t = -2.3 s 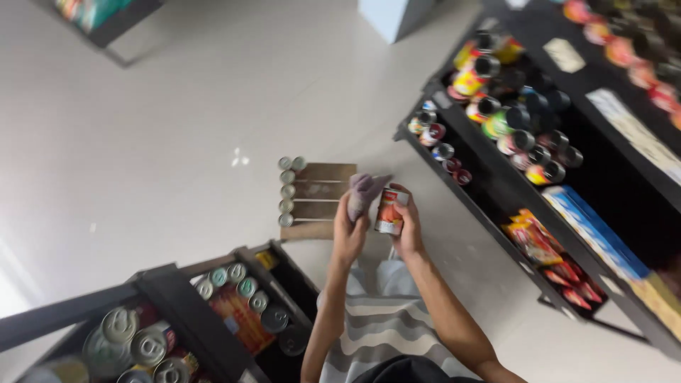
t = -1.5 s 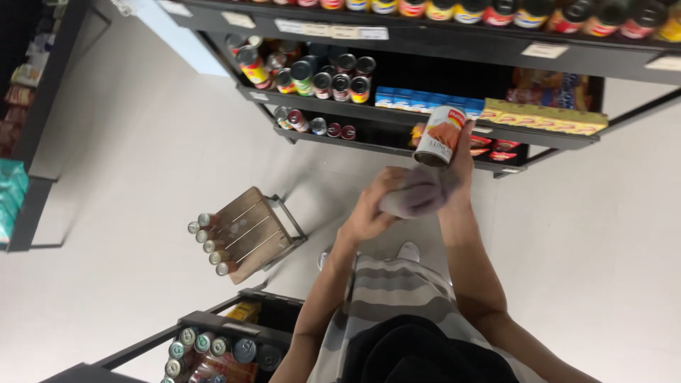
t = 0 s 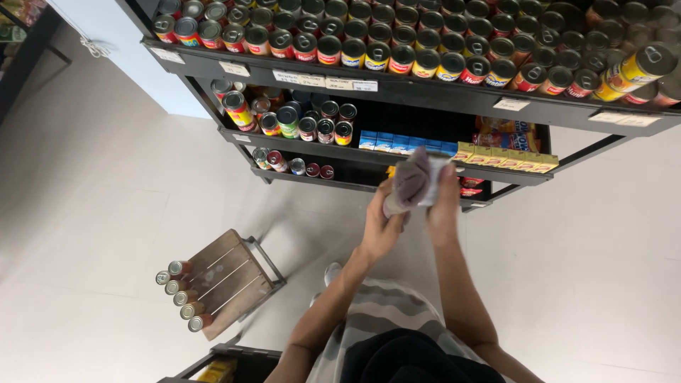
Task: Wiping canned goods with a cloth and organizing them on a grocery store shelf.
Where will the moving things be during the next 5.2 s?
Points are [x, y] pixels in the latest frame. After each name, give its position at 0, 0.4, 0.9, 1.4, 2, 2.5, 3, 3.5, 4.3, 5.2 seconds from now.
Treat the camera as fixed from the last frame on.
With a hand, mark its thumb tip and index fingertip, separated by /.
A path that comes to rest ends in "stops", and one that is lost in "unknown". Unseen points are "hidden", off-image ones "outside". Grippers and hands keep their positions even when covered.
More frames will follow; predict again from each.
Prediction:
purple cleaning cloth: [410, 182] [403, 152] [432, 34] [453, 24] [456, 25] [374, 104] [230, 301] outside [178, 380] [360, 154]
white and red can: [434, 179] [478, 128] [509, 27] outside outside hidden hidden hidden hidden hidden
yellow and orange can: [180, 269] [180, 269] [180, 269] [180, 269] [180, 269] [180, 269] [180, 269] [180, 269] [174, 296] [337, 216]
left hand: [402, 207]/[400, 180] [388, 181]/[395, 147] [418, 57]/[419, 25] [438, 48]/[447, 15] [439, 50]/[447, 16] [369, 122]/[364, 100] [242, 311]/[223, 303] outside outside [346, 180]/[350, 146]
right hand: [451, 170]/[434, 162] [516, 113]/[485, 101] [514, 14]/outside outside outside [412, 66]/[402, 54] [240, 264]/[230, 266] [204, 301]/[193, 284] [159, 292]/[160, 287] [371, 137]/[349, 126]

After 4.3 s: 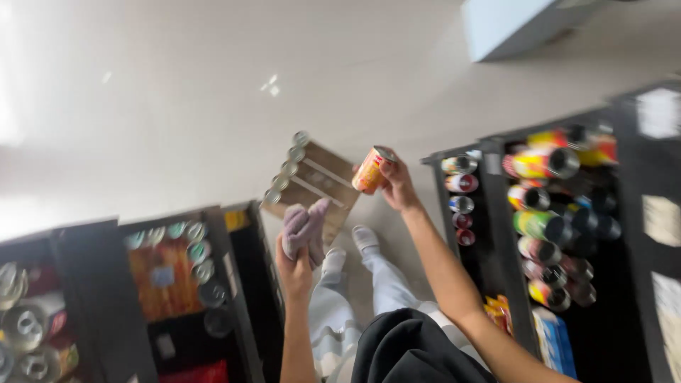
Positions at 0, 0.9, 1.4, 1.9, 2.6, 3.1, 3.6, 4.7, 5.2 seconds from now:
purple cleaning cloth: [303, 229] outside outside outside outside outside outside outside outside
yellow and orange can: [373, 170] [560, 353] outside outside outside outside outside outside outside
left hand: [305, 241]/[297, 224] outside outside outside outside outside outside outside outside
right hand: [382, 166]/[375, 147] outside outside outside outside outside outside outside outside

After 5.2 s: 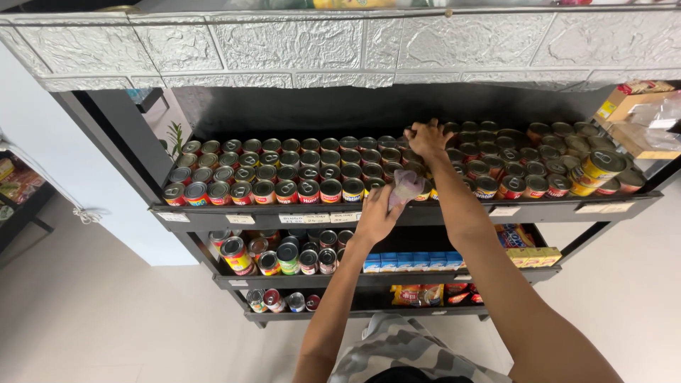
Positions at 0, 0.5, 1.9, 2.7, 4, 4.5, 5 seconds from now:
purple cleaning cloth: [406, 186] [308, 287] outside [222, 364] [318, 197] [346, 175] [348, 131]
yellow and orange can: outside outside outside hidden [337, 212] [355, 137] [371, 85]
left hand: [402, 205]/[394, 186] [312, 302]/[305, 289] outside outside/[215, 370] [322, 200]/[321, 187] [342, 189]/[337, 164] [340, 147]/[339, 125]
right hand: [407, 134]/[413, 130] [328, 221]/[330, 217] outside [233, 335]/[238, 311] [326, 214]/[342, 184] [351, 138]/[372, 115] [360, 81]/[377, 71]

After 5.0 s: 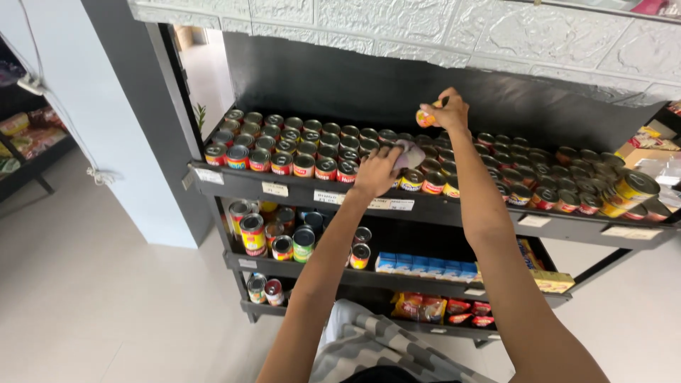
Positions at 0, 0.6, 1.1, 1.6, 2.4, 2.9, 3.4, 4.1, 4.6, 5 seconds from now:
purple cleaning cloth: [408, 156] [407, 153] [395, 183] [320, 277] outside outside outside [311, 303] [363, 318] [397, 308]
yellow and orange can: [432, 113] [433, 127] [420, 157] [420, 157] hidden hidden hidden hidden hidden hidden
yellow and orange can: outside outside outside outside outside outside outside [331, 337] [420, 318] [426, 347]
left hand: [396, 171]/[399, 149] [397, 170]/[398, 147] [383, 202]/[388, 177] [314, 297]/[310, 274] outside outside outside [309, 320]/[304, 302] [359, 324]/[353, 306] [390, 329]/[390, 309]
right hand: [422, 107]/[440, 99] [425, 130]/[436, 115] [439, 137]/[436, 149] [338, 280]/[338, 274] outside outside outside [336, 332]/[344, 307] [420, 319]/[422, 293] [415, 336]/[441, 315]

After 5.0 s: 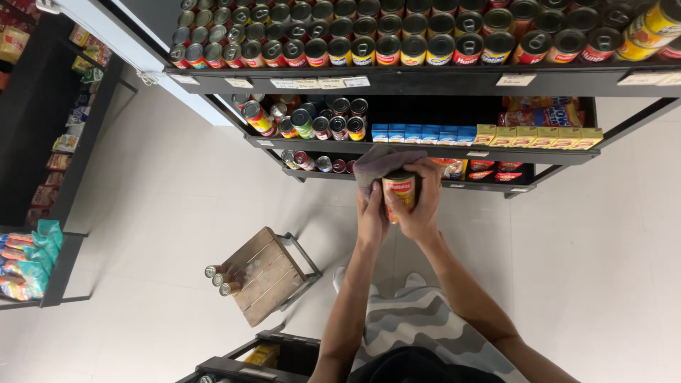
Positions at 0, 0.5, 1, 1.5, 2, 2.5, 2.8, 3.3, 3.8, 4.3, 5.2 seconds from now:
purple cleaning cloth: [381, 165] [305, 162] [328, 147] [365, 33] [385, 2] [381, 4] [350, 68] [291, 214] [225, 323] [224, 368] [229, 205]
yellow and orange can: [399, 196] [288, 196] [377, 105] outside outside outside hidden hidden hidden hidden hidden
yellow and orange can: [229, 288] [229, 288] [229, 288] [229, 288] [229, 288] [229, 288] [229, 288] [229, 288] [229, 288] [194, 331] [205, 233]
left hand: [373, 184]/[376, 167] [303, 175]/[303, 156] [322, 155]/[324, 138] [361, 54]/[354, 27] [377, 30]/outside [375, 34]/outside [344, 91]/[338, 62] [291, 224]/[286, 210] [231, 332]/[221, 328] [229, 372]/[223, 373] [237, 228]/[227, 209]
right hand: [387, 188]/[410, 165] [314, 186]/[325, 162] [391, 90]/[411, 76] outside outside outside [406, 7]/outside [319, 210]/[318, 202] [247, 284]/[242, 281] [224, 322]/[200, 328] [233, 211]/[245, 198]

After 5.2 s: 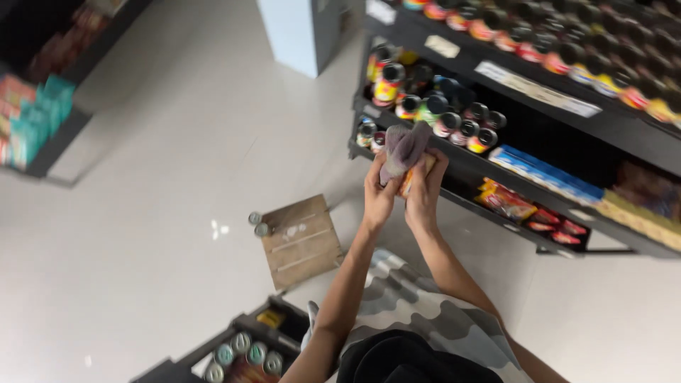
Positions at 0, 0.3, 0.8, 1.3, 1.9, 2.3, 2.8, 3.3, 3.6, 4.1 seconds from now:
purple cleaning cloth: [403, 149] [493, 160] [526, 182] [508, 207] [422, 190] [431, 146] [626, 35] [653, 13] [654, 11] [549, 60]
yellow and orange can: [415, 176] [462, 186] [568, 198] [507, 220] [449, 169] [519, 114] outside outside outside hidden
left hand: [401, 177]/[396, 151] [477, 183]/[491, 157] [520, 200]/[527, 179] [506, 225]/[503, 210] [424, 196]/[420, 178] [426, 148]/[429, 138] [602, 58]/[605, 25] [628, 36]/[636, 1] [631, 35]/[637, 2] [533, 81]/[536, 54]
right hand: [423, 160]/[427, 149] [510, 164]/[508, 152] [672, 220]/[651, 180] [586, 226]/[587, 199] [467, 165]/[465, 144] [547, 111]/[564, 80] outside outside outside outside

